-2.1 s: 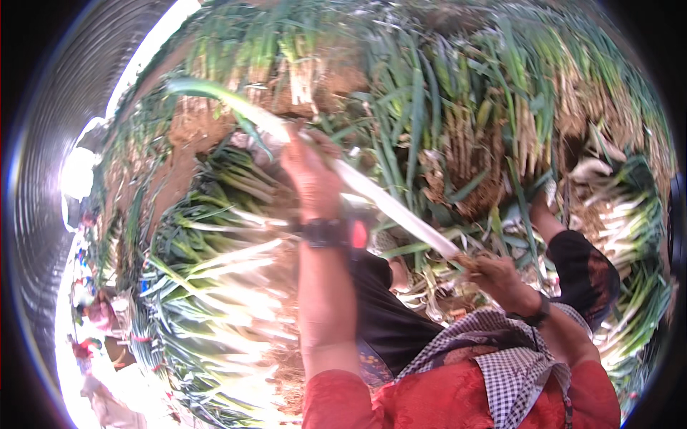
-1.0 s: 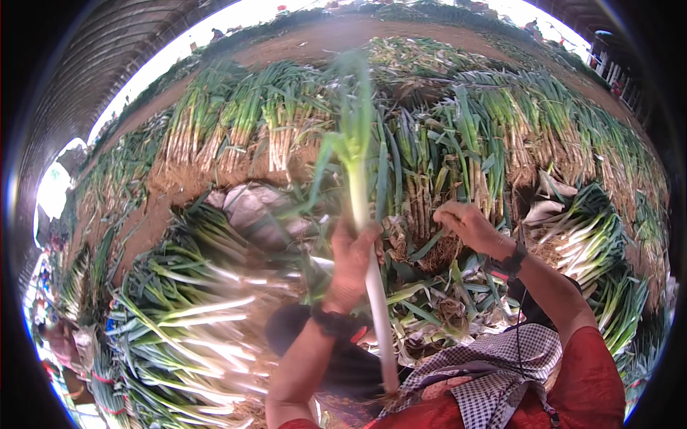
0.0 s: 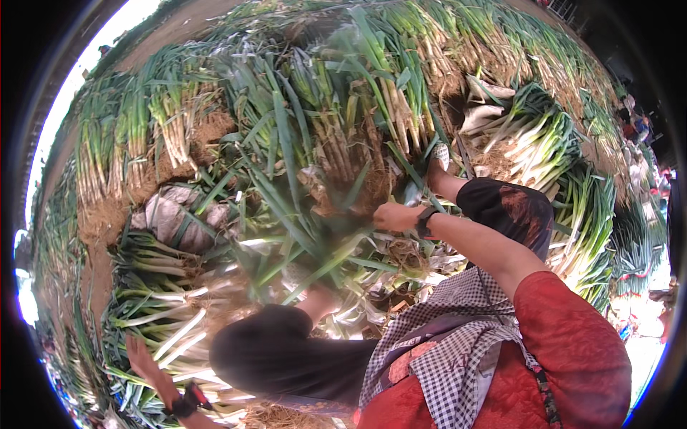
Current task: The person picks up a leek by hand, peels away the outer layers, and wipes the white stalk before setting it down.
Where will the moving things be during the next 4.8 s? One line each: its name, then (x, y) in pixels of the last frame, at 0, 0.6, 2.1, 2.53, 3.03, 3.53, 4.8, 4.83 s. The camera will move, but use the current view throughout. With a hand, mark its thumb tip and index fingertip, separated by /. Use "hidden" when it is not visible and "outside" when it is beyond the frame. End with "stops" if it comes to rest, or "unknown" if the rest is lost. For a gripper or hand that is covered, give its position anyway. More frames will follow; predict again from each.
leek with long green leaves: hidden (363, 138) (253, 162) (236, 188) (247, 188) (254, 183) (213, 201) (204, 194)
left hand: (136, 339)/(129, 331) (279, 189)/(285, 186) (230, 164)/(233, 157) (203, 161)/(226, 156) (195, 164)/(225, 158) (208, 150)/(224, 147) (190, 163)/(196, 151) (181, 169)/(191, 157)
right hand: (377, 227)/(379, 225) (370, 167)/(374, 168) (350, 280)/(350, 267) (309, 234)/(294, 231) (350, 187)/(347, 193) (330, 229)/(325, 216) (412, 265)/(404, 246) (412, 270)/(402, 252)

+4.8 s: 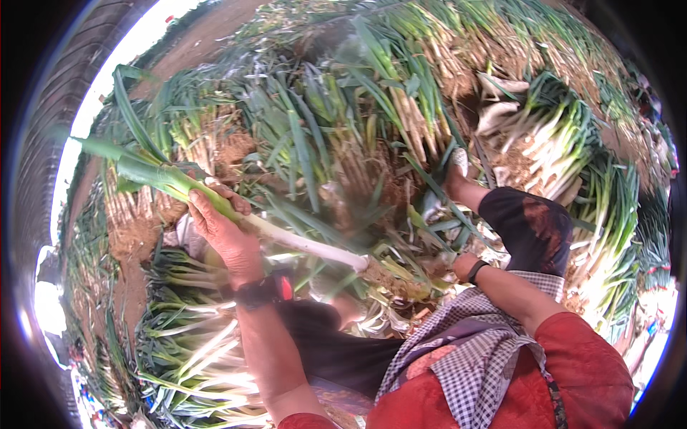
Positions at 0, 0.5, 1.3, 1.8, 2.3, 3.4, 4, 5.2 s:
leek with long green leaves: (231, 211) (253, 204) (268, 195) (281, 187) (290, 187) (304, 184) (309, 189) (297, 177)
torn outer leek leaf: hidden hidden hidden hidden (225, 182) (418, 257) (462, 265) (466, 262)
left hand: (207, 190)/(217, 177) (214, 198)/(228, 169) (235, 193)/(252, 156) (265, 172)/(246, 165) (268, 180)/(249, 167) (405, 275)/(405, 259) (306, 200)/(311, 198) (291, 198)/(299, 196)
right hand: (438, 275)/(429, 257) (305, 234)/(302, 213) (336, 250)/(329, 245) (347, 263)/(351, 255) (354, 270)/(355, 263) (355, 242)/(351, 241) (356, 262)/(360, 264) (348, 270)/(355, 277)

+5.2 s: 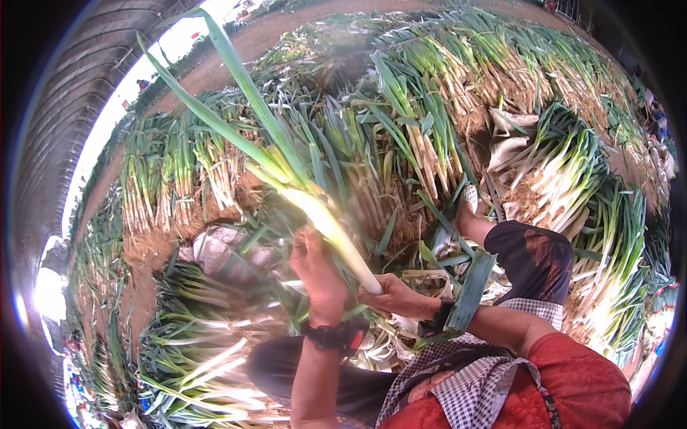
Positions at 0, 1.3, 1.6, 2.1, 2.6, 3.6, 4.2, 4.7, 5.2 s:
leek with long green leaves: (317, 212) (357, 219) (362, 203) (355, 209) (351, 221) (349, 236) (367, 201) (362, 207) (365, 200)
torn outer leek leaf: (469, 295) (477, 298) (477, 294) (479, 291) (484, 287) (473, 298) (478, 287) (481, 287) (486, 285)
left hand: (311, 231)/(318, 229) (342, 198)/(340, 192) (387, 239)/(388, 233) (316, 169)/(309, 151) (328, 198)/(322, 177) (345, 224)/(342, 230) (390, 305)/(386, 295) (376, 214)/(370, 209) (373, 212)/(372, 208)
right hand: (359, 299)/(365, 305) (393, 288)/(392, 287) (399, 276)/(401, 272) (406, 268)/(410, 260) (409, 273)/(413, 264) (401, 282)/(406, 275) (406, 264)/(409, 261) (401, 262)/(403, 258) (398, 275)/(398, 277)

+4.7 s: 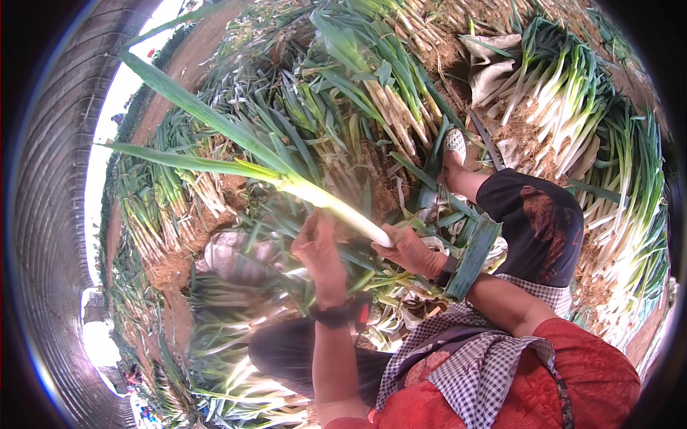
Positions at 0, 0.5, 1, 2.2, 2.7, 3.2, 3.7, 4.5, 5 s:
leek with long green leaves: (320, 198) (317, 194) (290, 188) (290, 202) (268, 271) (264, 278) (276, 272) (279, 279) (280, 280)
torn outer leek leaf: (471, 261) (475, 262) (476, 268) (475, 274) (478, 289) (452, 305) (459, 298) (468, 295) (466, 297)
left hand: (324, 213)/(322, 205) (319, 214)/(319, 207) (369, 251)/(366, 246) (347, 254)/(342, 259) (225, 275)/(245, 231) (227, 290)/(231, 261) (239, 287)/(240, 254) stops
right hand: (375, 246)/(378, 242) (370, 266)/(373, 266) (360, 272)/(358, 270) (356, 272)/(358, 260) (359, 326)/(366, 321) (320, 286)/(320, 273) (331, 273)/(333, 264) (337, 296)/(334, 278) (341, 296)/(337, 283)

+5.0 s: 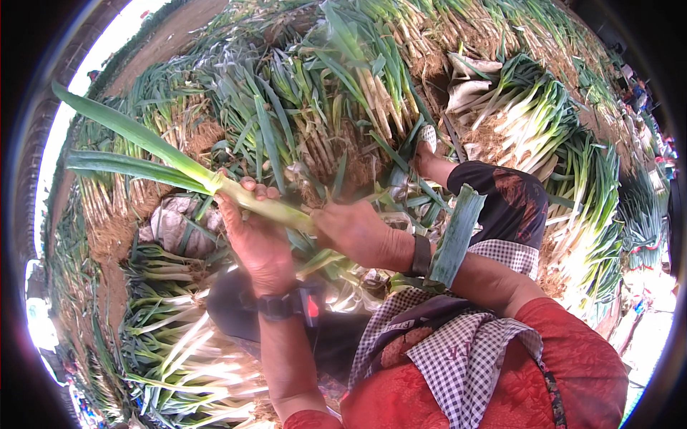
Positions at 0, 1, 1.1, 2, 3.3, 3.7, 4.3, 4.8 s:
leek with long green leaves: (263, 206) (230, 218) (228, 221) (247, 214) (210, 237) (207, 251) (196, 233) (201, 223)
torn outer leek leaf: (455, 240) (459, 240) (457, 242) (441, 269) (432, 277) (468, 256) hidden hidden
left hand: (218, 199)/(224, 171) (171, 216)/(185, 192) (173, 217)/(186, 194) (196, 209)/(206, 173) (149, 247)/(154, 208) (138, 249)/(138, 211) (159, 246)/(167, 210) (166, 233)/(176, 209)
right hand: (323, 239)/(321, 222) (325, 244)/(327, 224) (328, 252)/(330, 231) (332, 223)/(343, 219) (324, 245)/(328, 239) (367, 210)/(364, 214) (354, 251)/(356, 240) (357, 258)/(357, 245)

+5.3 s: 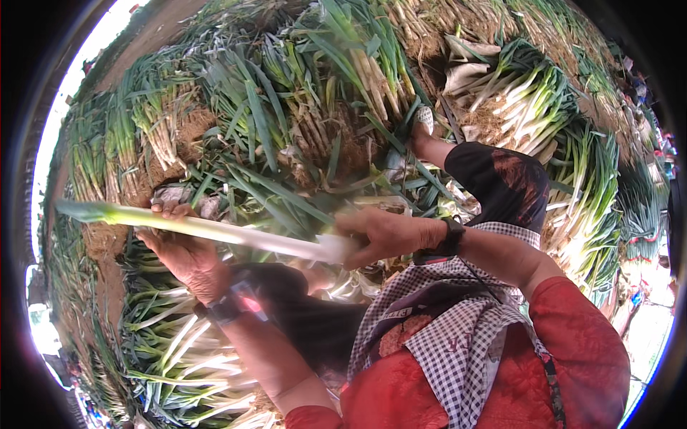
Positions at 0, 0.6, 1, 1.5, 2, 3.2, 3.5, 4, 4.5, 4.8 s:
leek with long green leaves: (204, 228) (219, 219) (216, 218) (212, 222) (216, 229) (215, 168) (242, 130) (254, 153) (238, 197) (239, 198)
left hand: (139, 231)/(150, 196) (163, 209)/(178, 199) (189, 208)/(185, 205) (164, 216)/(169, 207) (160, 217)/(170, 201) (221, 189)/(240, 165) (228, 167)/(208, 154) (161, 149)/(177, 134) (259, 189)/(272, 183) (292, 215)/(291, 191)
right hand: (350, 264)/(346, 240) (349, 252)/(346, 230) (352, 243)/(348, 231) (341, 232)/(323, 219) (343, 259)/(350, 256) (327, 242)/(330, 233) (359, 244)/(362, 246) (374, 252)/(377, 253) (384, 267)/(383, 252) (368, 238)/(361, 225)

